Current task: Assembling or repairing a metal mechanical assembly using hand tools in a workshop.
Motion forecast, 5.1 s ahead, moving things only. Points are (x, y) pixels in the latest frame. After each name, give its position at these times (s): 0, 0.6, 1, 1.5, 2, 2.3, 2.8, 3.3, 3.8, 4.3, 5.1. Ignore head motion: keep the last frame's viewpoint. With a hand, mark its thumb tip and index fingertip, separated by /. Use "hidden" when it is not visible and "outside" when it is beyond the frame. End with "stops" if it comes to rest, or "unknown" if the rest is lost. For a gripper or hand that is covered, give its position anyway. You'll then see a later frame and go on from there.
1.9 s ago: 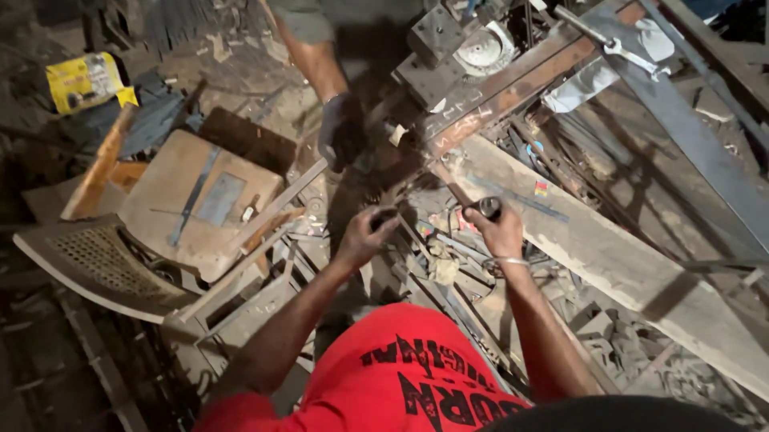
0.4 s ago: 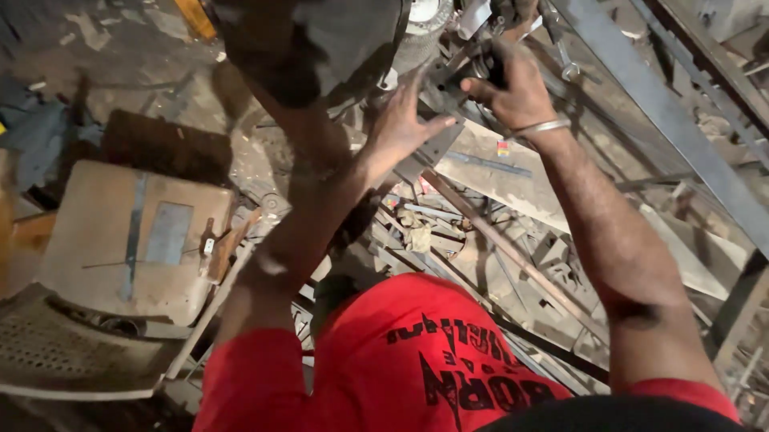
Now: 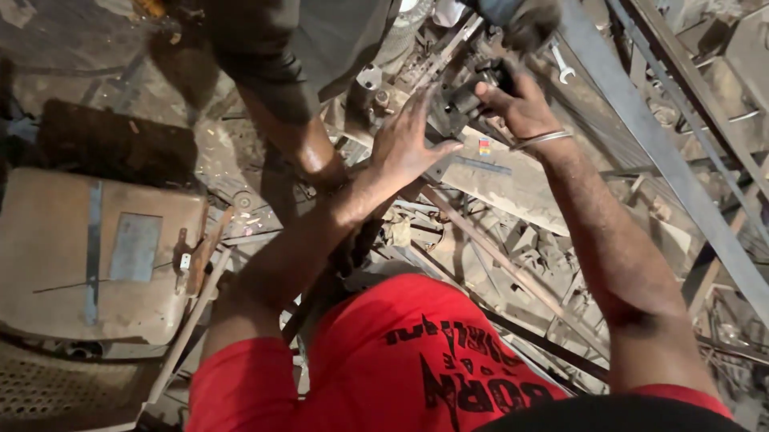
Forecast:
dark cylindrical metal sleeve: (449, 106) (449, 106) (452, 106) (459, 105) (458, 102) (468, 103) (464, 105) (456, 105) (458, 107) (463, 103) (456, 110)
left hand: (460, 148)/(429, 81) (460, 147)/(430, 78) (461, 147)/(431, 77) (468, 122)/(455, 79) (469, 122)/(452, 79) (469, 122)/(452, 81) (466, 122)/(450, 83) (465, 123)/(452, 84) (466, 124)/(454, 85) (466, 126)/(456, 89) (459, 125)/(452, 87)
right hand: (480, 87)/(488, 66) (465, 96)/(485, 66) (470, 99)/(484, 65) (478, 114)/(480, 77) (462, 87)/(499, 88) (487, 121)/(487, 86) (477, 101)/(483, 86) (463, 101)/(490, 84) (471, 110)/(484, 88) (474, 117)/(481, 87) (464, 103)/(489, 89)

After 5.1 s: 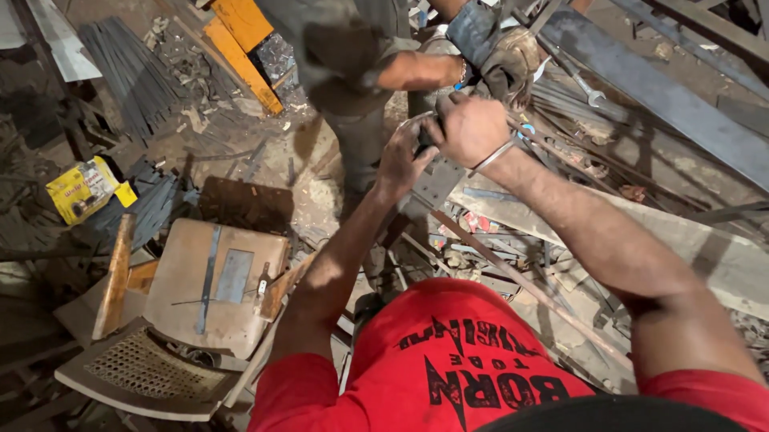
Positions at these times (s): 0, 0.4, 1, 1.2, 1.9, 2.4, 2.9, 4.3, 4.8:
right hand: (423, 126)/(448, 112) (430, 134)/(440, 113) (426, 131)/(442, 107) (432, 131)/(438, 112) (426, 127)/(444, 112) (433, 130)/(442, 109) (434, 131)/(449, 108) (476, 221)/(478, 212) (472, 234)/(476, 229)

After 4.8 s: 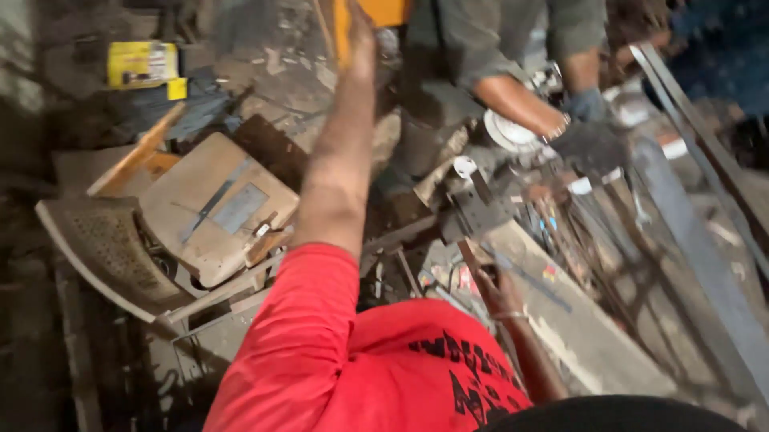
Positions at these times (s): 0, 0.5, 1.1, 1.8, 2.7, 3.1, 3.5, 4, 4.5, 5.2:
dark cylindrical metal sleeve: hidden hidden (494, 150) (500, 145) (506, 148) (432, 122) (424, 132) (413, 144) (498, 272) (491, 149)
double-ended ring spanner: (492, 271) (489, 279) (495, 275) (490, 275) (495, 276) (502, 277) (500, 277) (490, 273) (523, 251) (589, 205)
right hand: (478, 271)/(481, 269) (480, 279)/(484, 273) (486, 266)/(485, 272) (483, 267)/(479, 268) (486, 268)/(480, 270) (492, 268)/(486, 271) (489, 269)/(484, 271) (483, 264)/(480, 264) (520, 223)/(525, 228) (554, 165)/(556, 175)

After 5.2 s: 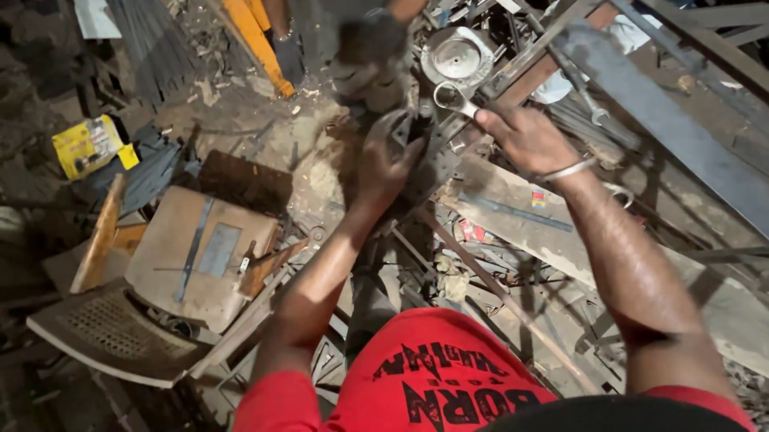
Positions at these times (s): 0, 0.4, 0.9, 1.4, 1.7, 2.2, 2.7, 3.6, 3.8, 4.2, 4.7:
dark cylindrical metal sleeve: (408, 128) (424, 120) (416, 129) (460, 227) (456, 219) (429, 118) (423, 125) (423, 116) (418, 130) (411, 131) (407, 126)
double-ended ring spanner: (535, 146) (549, 123) (521, 197) (573, 180) (590, 188) (477, 215) (463, 230) (470, 225) (472, 225) (469, 226) (546, 234)
left hand: (419, 142)/(405, 115) (430, 141)/(411, 108) (427, 142)/(412, 111) (446, 202)/(475, 211) (462, 212)/(471, 211) (452, 135)/(422, 104) (441, 132)/(415, 110) (437, 129)/(415, 105) (434, 131)/(414, 106) (428, 136)/(407, 115) (426, 138)/(402, 114)
right hand: (481, 119)/(493, 125) (460, 116)/(507, 126) (547, 147)/(540, 166) (664, 155)/(639, 159) (685, 162)/(654, 164) (470, 212)/(470, 216) (455, 219)/(457, 230) (462, 214)/(459, 223) (463, 217)/(460, 223) (461, 218)/(464, 220) (566, 222)/(546, 226)

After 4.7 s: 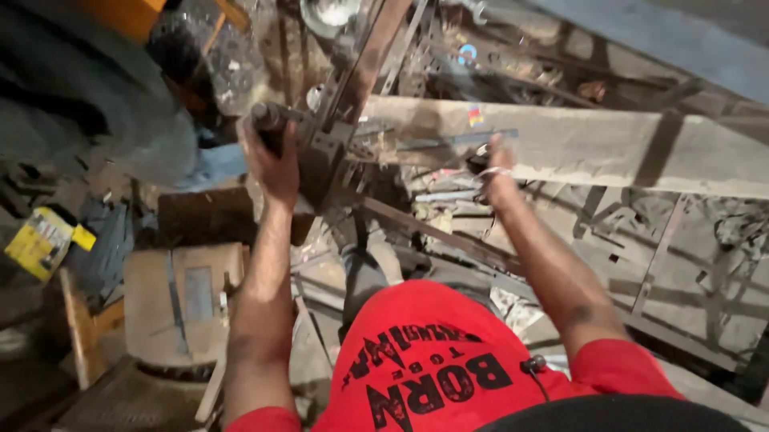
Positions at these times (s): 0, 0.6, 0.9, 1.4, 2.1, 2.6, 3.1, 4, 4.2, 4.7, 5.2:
dark cylindrical metal sleeve: (268, 122) (269, 128) (268, 129) (267, 130) (270, 127) (273, 132) (276, 127) (270, 119) (275, 117) (276, 116) (281, 114)
double-ended ring spanner: (481, 157) (467, 128) (464, 134) (455, 139) stops
open-end wrench with long pipe handle: (390, 1) (390, 1) (390, 1) (390, 1) outside outside outside (282, 86) (268, 79) (270, 100) (298, 153)
right hand: (497, 136)/(481, 148) (515, 126)/(508, 130) (511, 139)/(520, 145) (459, 15)/(455, 16) (495, 22)/(478, 19) outside outside (300, 102)/(294, 89) (298, 104)/(294, 92) (292, 105)/(289, 94) (296, 122)/(300, 114)

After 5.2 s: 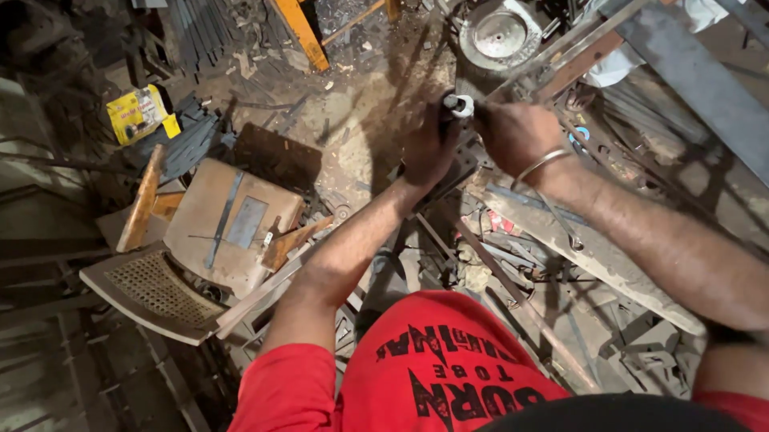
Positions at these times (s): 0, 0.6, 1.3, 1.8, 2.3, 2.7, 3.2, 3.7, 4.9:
open-end wrench with long pipe handle: (565, 162) (606, 65) (539, 59) (511, 125) (515, 215) (513, 249) (506, 255) stops
left hand: (458, 121)/(443, 95) (459, 121)/(442, 91) (462, 114)/(448, 93) (460, 113)/(448, 86) (462, 98)/(453, 90) (464, 129)/(423, 96) (458, 131)/(427, 107) (457, 130)/(427, 109) (451, 137)/(411, 115)
right hand: (471, 126)/(474, 121) (488, 103)/(476, 82) (488, 99)/(498, 102) (490, 133)/(498, 121) (505, 213)/(508, 224) (506, 243)/(503, 247) (496, 251)/(496, 260) (495, 251)/(494, 262) (494, 251)/(495, 251)

